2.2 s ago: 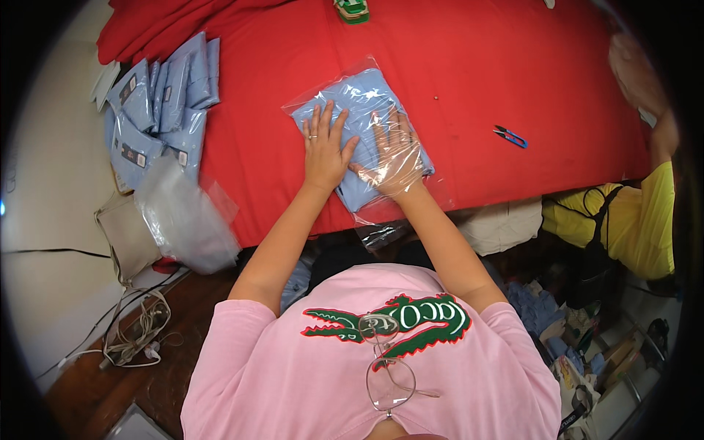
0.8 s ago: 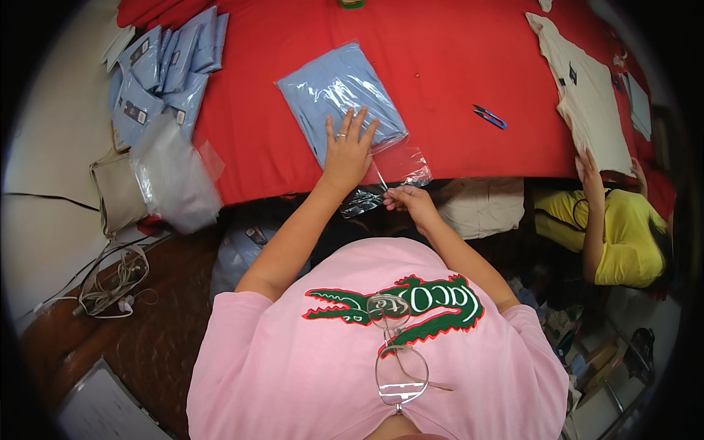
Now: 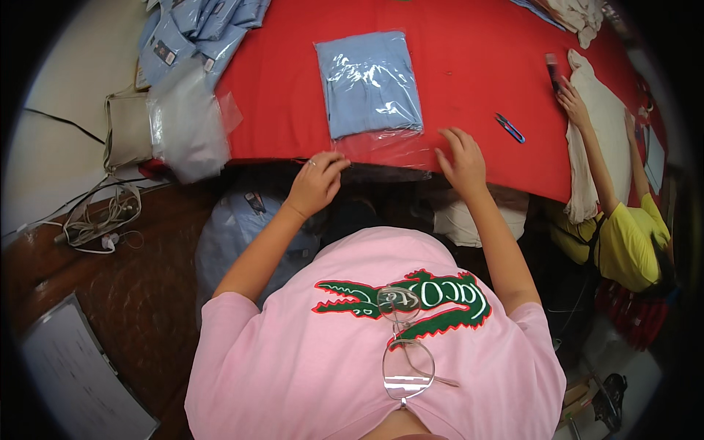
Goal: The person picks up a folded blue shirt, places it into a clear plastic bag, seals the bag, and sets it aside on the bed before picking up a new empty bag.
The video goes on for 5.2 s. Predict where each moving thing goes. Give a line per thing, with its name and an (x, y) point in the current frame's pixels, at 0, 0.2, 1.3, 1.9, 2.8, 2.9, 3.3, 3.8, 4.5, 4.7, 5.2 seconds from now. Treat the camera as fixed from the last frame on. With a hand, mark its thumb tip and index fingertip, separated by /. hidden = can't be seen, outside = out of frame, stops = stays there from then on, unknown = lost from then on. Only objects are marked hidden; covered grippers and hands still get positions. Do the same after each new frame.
left hand: (337, 180)/(347, 160) (355, 155)/(360, 119) (366, 161)/(368, 124) (327, 159)/(349, 143) (326, 164)/(348, 144) (338, 162)/(354, 140) (330, 142)/(335, 140) (352, 160)/(349, 154) (376, 147)/(370, 134) (350, 125)/(344, 106) (352, 107)/(359, 86)
right hand: (440, 151)/(443, 132) (393, 141)/(382, 121) (402, 143)/(399, 132) (447, 172)/(439, 144) (426, 170)/(400, 146) (421, 169)/(400, 145) (408, 133)/(402, 130) (409, 185)/(410, 182) (359, 143)/(375, 103) (362, 159)/(355, 123) (354, 154)/(364, 114)

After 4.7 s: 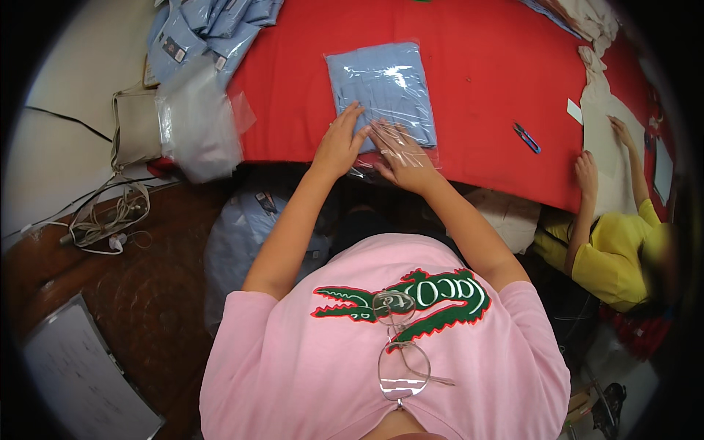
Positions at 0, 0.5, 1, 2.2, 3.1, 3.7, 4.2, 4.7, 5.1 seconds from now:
left hand: (368, 129)/(361, 110) (369, 111)/(378, 89) (370, 80)/(382, 62) (337, 183)/(362, 163) (351, 149)/(354, 145) (340, 123)/(331, 118) (386, 97)/(381, 67) (384, 99)/(382, 72) (382, 102)/(381, 75)
right hand: (378, 163)/(372, 128) (370, 159)/(382, 118) (370, 155)/(374, 121) (458, 178)/(437, 154) (429, 135)/(419, 135) (425, 118)/(435, 122) (384, 104)/(389, 74) (384, 108)/(390, 78) (383, 111)/(390, 81)

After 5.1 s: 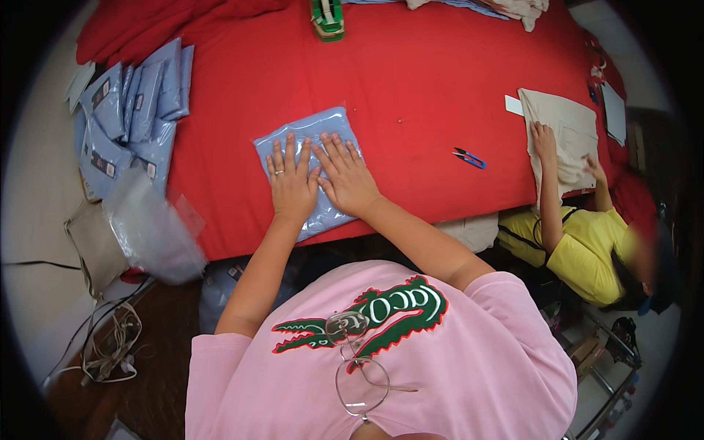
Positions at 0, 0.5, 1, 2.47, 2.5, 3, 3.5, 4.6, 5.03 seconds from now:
folded blue shirt in clear plastic bag: (312, 172) (315, 172) (316, 173) (264, 328) (264, 335) hidden hidden (295, 290) (284, 282)
left hand: (316, 168)/(307, 140) (268, 183)/(258, 168) (299, 221)/(303, 223) (257, 340)/(255, 333) (259, 344)/(257, 338) (283, 317)/(279, 315) (290, 304)/(285, 301) (315, 313)/(311, 310) (293, 304)/(289, 300)
right hand: (320, 180)/(318, 146) (367, 178)/(372, 145) (363, 211)/(352, 186) (428, 118)/(437, 100) (448, 82)/(463, 68) (345, 199)/(325, 169) (417, 55)/(425, 28) (350, 55)/(337, 36) (363, 82)/(366, 49)

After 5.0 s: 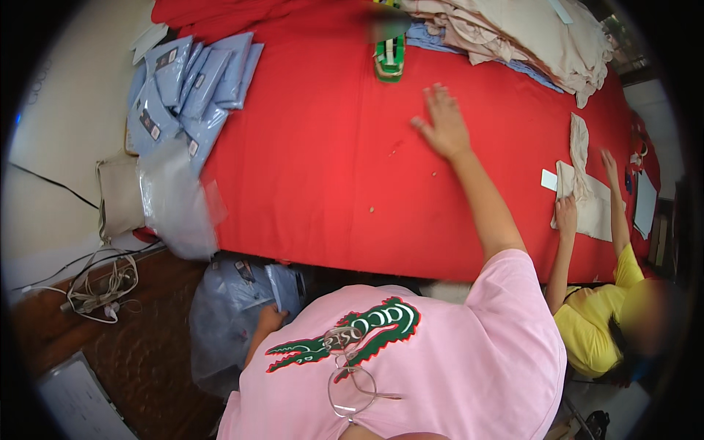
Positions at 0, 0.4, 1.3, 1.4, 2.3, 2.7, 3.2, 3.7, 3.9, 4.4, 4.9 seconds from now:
folded blue shirt in clear plastic bag: (285, 290) (263, 307) (262, 319) (262, 320) (264, 317) (248, 301) (155, 240) (139, 100) (149, 91) (140, 105) (140, 105)
left hand: (287, 313)/(284, 308) (272, 329)/(271, 324) unknown
right hand: (411, 126)/(422, 95) (296, 284)/(275, 270) (367, 126)/(393, 101) (356, 167)/(371, 135) (322, 268)/(319, 245) (324, 311)/(316, 284) (216, 380)/(165, 312) (74, 360)/(65, 361) (42, 309)/(37, 324) (54, 322)/(59, 320) (216, 176)/(220, 169)

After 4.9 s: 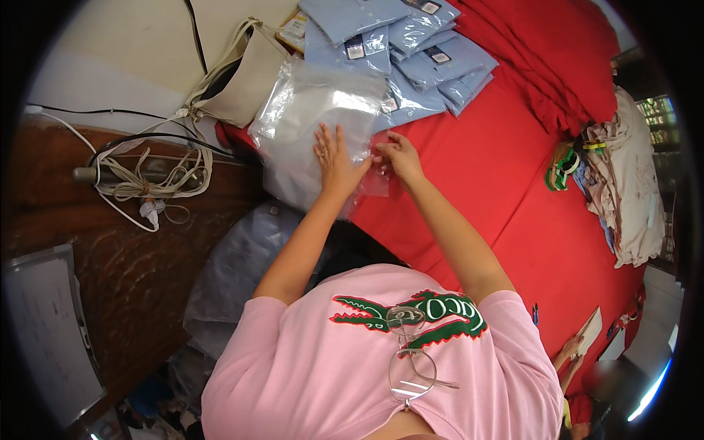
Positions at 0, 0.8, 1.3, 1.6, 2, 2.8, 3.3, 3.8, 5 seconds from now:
stack of clear plastic bags: (317, 134) (339, 112) (367, 125) (318, 131) (465, 175) (481, 186) (476, 186) (480, 206) (348, 98)
single empty clear plastic bag: (368, 165) (439, 149) (474, 155) (414, 142) (468, 188) (478, 194) (560, 178) (590, 253) (583, 226)
left hand: (370, 158)/(336, 123) (305, 121)/(322, 108) (323, 144)/(343, 129) (276, 136)/(295, 99) (472, 215)/(473, 191) (430, 179)/(417, 187) (471, 152)/(464, 119) (514, 181)/(508, 183) (290, 114)/(295, 118)
right hand: (380, 142)/(382, 137) (501, 179)/(500, 183) (531, 195)/(531, 196) (418, 222)/(414, 223) (490, 238)/(488, 237) (444, 224)/(446, 219) (590, 227)/(590, 216) (627, 326)/(629, 317) (620, 294)/(624, 284)

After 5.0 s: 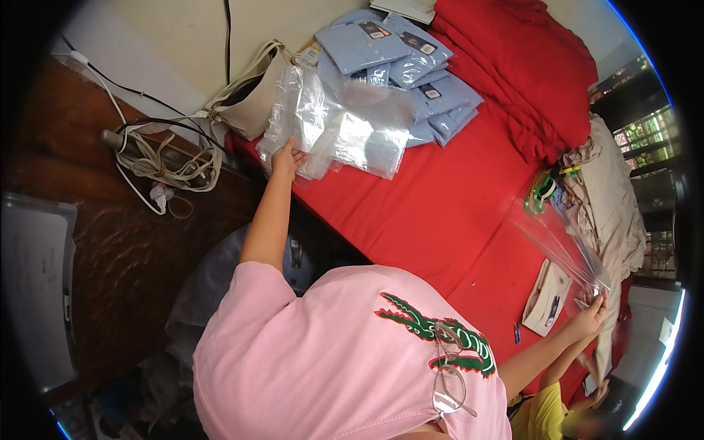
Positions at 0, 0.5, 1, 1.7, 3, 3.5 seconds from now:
single empty clear plastic bag: (559, 242) (574, 263) (457, 282) (474, 353) (480, 281) (483, 341)
left hand: (293, 136)/(296, 140) (365, 155)/(350, 130) (459, 235)/(453, 245) (457, 356)/(459, 352) (472, 266)/(483, 266) (506, 332)/(504, 337)
right hand: (600, 299)/(603, 290) (584, 297)/(584, 287) (426, 326)/(423, 320) (483, 350)/(498, 341) (534, 233)/(521, 226) (467, 384)/(465, 381)

